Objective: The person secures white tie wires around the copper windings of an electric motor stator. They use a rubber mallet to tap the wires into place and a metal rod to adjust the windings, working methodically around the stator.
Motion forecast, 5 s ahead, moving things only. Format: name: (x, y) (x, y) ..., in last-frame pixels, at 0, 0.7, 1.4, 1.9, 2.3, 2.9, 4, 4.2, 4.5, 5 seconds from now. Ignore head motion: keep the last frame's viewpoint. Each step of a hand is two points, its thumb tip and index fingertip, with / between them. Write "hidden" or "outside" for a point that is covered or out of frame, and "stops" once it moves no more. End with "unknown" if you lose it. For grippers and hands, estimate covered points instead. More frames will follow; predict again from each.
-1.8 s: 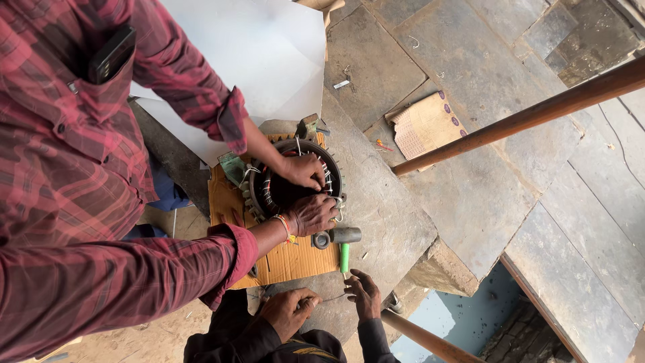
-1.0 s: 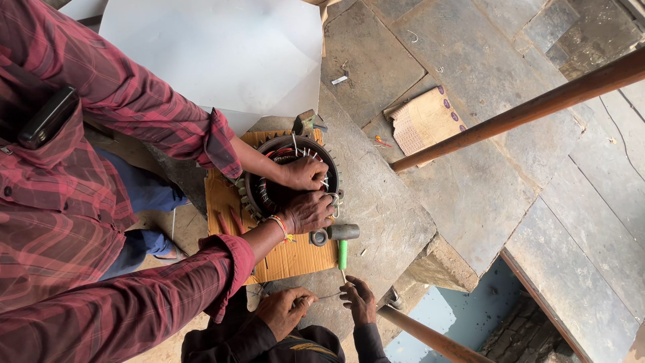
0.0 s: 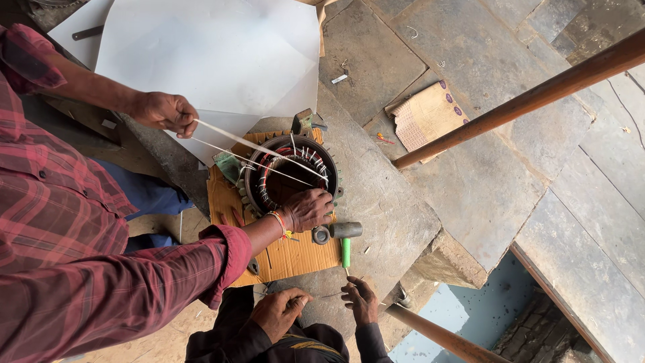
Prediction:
rubber mallet with green handle: (346, 239) (346, 239) (346, 239) (346, 239) (356, 238) (363, 239) (342, 185) (345, 192) (340, 185) (343, 180)
white tie string: (257, 147) (257, 147) (257, 147) (257, 147) (257, 147) (257, 147) (239, 136) (245, 142) (220, 135) (221, 134)
left hand: (305, 298)/(308, 302) (306, 294)/(310, 298) (306, 290)/(310, 293) (333, 232)/(330, 221) (329, 213)/(330, 199) (318, 191)/(309, 189) (321, 186)/(319, 185) (315, 181)/(309, 186) (311, 174)/(307, 181) (309, 174)/(307, 178)
right hand: (351, 284)/(349, 277) (352, 283)/(350, 275) (355, 282)/(352, 275) (351, 260)/(365, 251) (351, 260)/(363, 252) (357, 246)/(368, 238) (349, 194)/(346, 179) (350, 196)/(348, 181) (348, 197)/(343, 182) (351, 192)/(353, 178)

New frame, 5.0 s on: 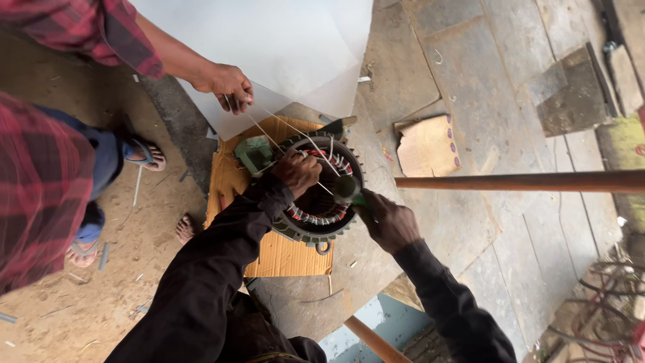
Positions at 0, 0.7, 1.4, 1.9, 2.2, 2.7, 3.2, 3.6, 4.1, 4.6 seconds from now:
rubber mallet with green handle: (351, 193) (368, 215) (338, 189) (330, 192) (335, 195) (356, 204) (372, 227) (345, 258) (333, 262) (333, 262)
white tie string: (307, 139) (354, 177) (315, 141) (293, 125) (298, 128) (318, 117) (395, 72) (495, 52) (590, 117) (595, 115)
left hand: (309, 168)/(307, 172) (315, 169)/(311, 166) (313, 160)/(312, 160) (315, 163)/(316, 157) (315, 164)/(313, 158) (318, 164)/(310, 164) (311, 179)/(304, 183) (328, 186)/(318, 183) (338, 185)/(320, 188) (338, 187)/(319, 190)
right hand: (358, 211)/(363, 196) (369, 226)/(376, 213) (348, 207)/(346, 189) (342, 203)/(345, 195) (346, 205)/(347, 191) (359, 220)/(366, 205) (370, 246)/(380, 235) (339, 264)/(344, 267) (342, 265)/(353, 254) (333, 221)/(353, 209)

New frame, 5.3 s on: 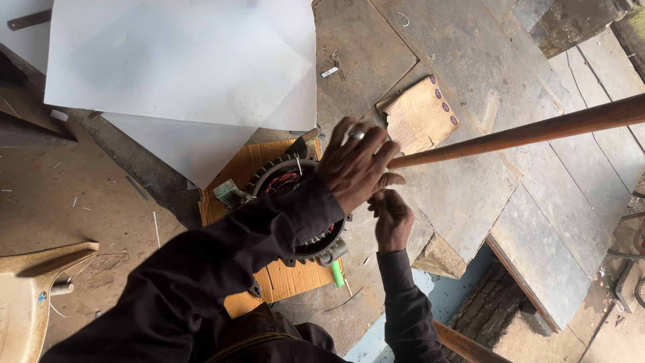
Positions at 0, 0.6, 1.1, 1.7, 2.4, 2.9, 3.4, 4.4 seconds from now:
left hand: (401, 175)/(384, 148) (340, 210)/(327, 215) (344, 210)/(328, 212) (331, 212)/(329, 212) (336, 211)/(332, 212) (333, 200)/(326, 201) (340, 203)/(330, 205) (348, 207)/(312, 199)
right hand: (380, 193)/(373, 197) (415, 199)/(406, 199) (415, 197)/(406, 197) (411, 200)/(403, 199) (410, 196)/(401, 193) (412, 190)/(404, 189) (406, 189)/(399, 188) (335, 198)/(330, 196)

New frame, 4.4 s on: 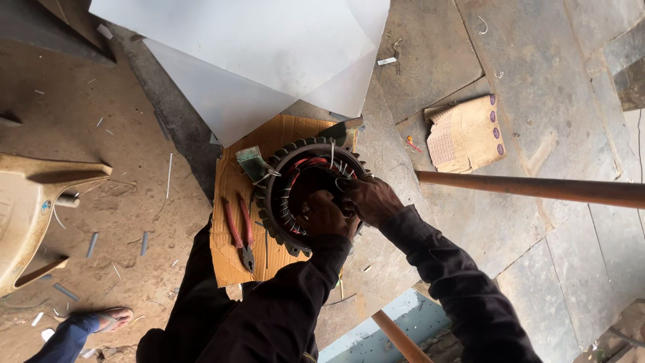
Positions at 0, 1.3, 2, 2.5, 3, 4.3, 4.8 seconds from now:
white tie string: (342, 182) (368, 192) (345, 189) (311, 164) (312, 167) (314, 161) (312, 157)
left hand: (358, 213)/(323, 194) (357, 212)/(330, 192) (341, 192)/(346, 199) (306, 134)/(315, 144) (311, 141)/(318, 149) (314, 140)/(323, 147) (312, 136)/(320, 144)
right hand: (347, 200)/(342, 197) (436, 158)/(419, 90) (409, 107)/(409, 77) (347, 238)/(355, 219) (352, 230)/(355, 211) (349, 204)/(364, 206) (342, 202)/(356, 204)

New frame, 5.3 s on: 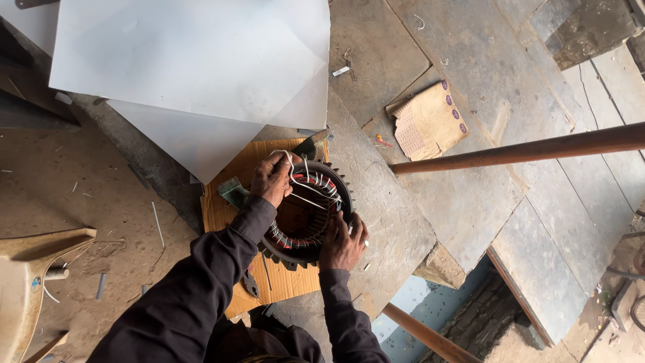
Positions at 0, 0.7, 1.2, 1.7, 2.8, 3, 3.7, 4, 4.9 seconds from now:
rubber mallet with green handle: (333, 277) (333, 277) (332, 270) (337, 285) (268, 200) (272, 206) (274, 207) (281, 200) (341, 201)
white tie string: (292, 173) (290, 184) (307, 188) (308, 195) (311, 194) (310, 195) (308, 188) (310, 188) (304, 192)
left hand: (287, 157)/(298, 165) (287, 171)/(294, 177) (293, 195)/(301, 186) (299, 188)/(298, 182) (300, 188)/(302, 177) (300, 188)/(301, 179) (304, 185)/(301, 177) (302, 184)/(301, 177) (298, 184)/(295, 181)
right hand: (332, 222)/(339, 214) (346, 233)/(348, 227) (324, 279)/(337, 276) (350, 296)/(345, 304) (329, 226)/(337, 215) (331, 230)/(339, 219) (332, 228)/(339, 218) (340, 225)/(349, 219) (351, 223)/(359, 217)

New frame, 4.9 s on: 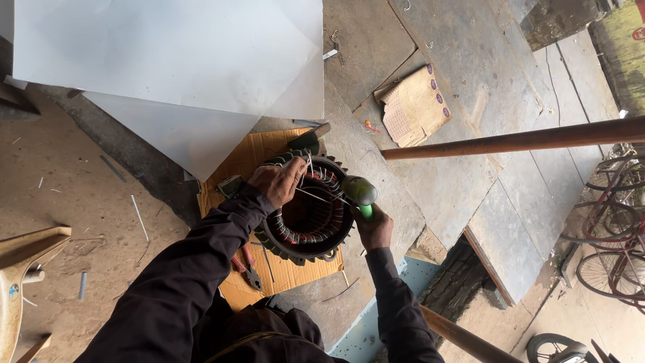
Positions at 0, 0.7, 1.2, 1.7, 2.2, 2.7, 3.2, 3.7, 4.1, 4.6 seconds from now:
rubber mallet with green handle: (361, 197) (383, 210) (372, 217) (366, 213) (355, 217) (319, 191) (314, 200) (358, 188) (355, 257) (344, 268)
white tie string: (308, 179) (311, 177) (312, 178) (312, 176) (312, 176) (303, 170) (315, 168) (313, 178) (322, 182) (329, 179)
left hand: (302, 171)/(298, 167) (302, 172)/(300, 165) (301, 169)/(299, 164) (303, 166)/(299, 162) (302, 167)/(299, 165) (299, 162)/(296, 162) (308, 164)/(304, 155) (309, 168)/(307, 158) (310, 166)/(307, 162) (436, 172)/(438, 172)
right hand: (353, 210)/(360, 203) (386, 221)/(371, 219) (368, 236)/(359, 230) (364, 231)/(354, 231) (351, 232)/(353, 236) (338, 205)/(340, 200) (335, 207)/(342, 197) (374, 203)/(374, 208) (348, 262)/(354, 267) (373, 208)/(372, 193)

